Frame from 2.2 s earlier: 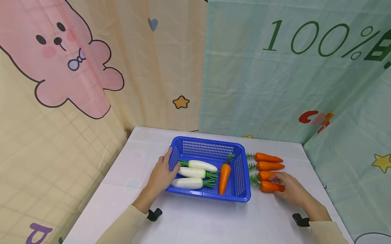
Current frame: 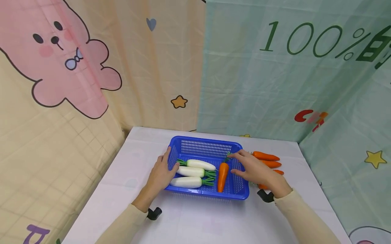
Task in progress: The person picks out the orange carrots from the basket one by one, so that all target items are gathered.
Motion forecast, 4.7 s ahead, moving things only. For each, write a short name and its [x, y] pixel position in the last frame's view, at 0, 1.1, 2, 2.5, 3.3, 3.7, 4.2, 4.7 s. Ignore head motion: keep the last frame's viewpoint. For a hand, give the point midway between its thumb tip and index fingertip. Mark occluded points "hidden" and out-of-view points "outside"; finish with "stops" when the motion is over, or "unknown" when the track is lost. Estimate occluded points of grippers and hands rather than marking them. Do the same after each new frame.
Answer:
orange carrot with green top: [222, 176] [221, 177] [220, 175] [219, 171] [220, 164] [223, 157] [228, 152] [236, 146]
right hand: [229, 166] [215, 174] [214, 169] [213, 164] [213, 149] [221, 142] [229, 138] [236, 137]

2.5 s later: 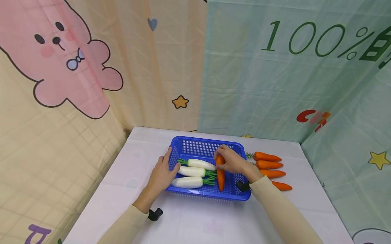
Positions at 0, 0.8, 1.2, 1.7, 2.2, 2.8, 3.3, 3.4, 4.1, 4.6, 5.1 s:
orange carrot with green top: [221, 171] [221, 164] [224, 157] [229, 152] [237, 147] [255, 140] [271, 153] [272, 156] [276, 177] [274, 188] [275, 194]
right hand: [214, 165] [215, 149] [222, 142] [230, 139] [237, 137] [257, 133] [270, 153] [271, 156] [270, 178] [269, 190] [268, 197]

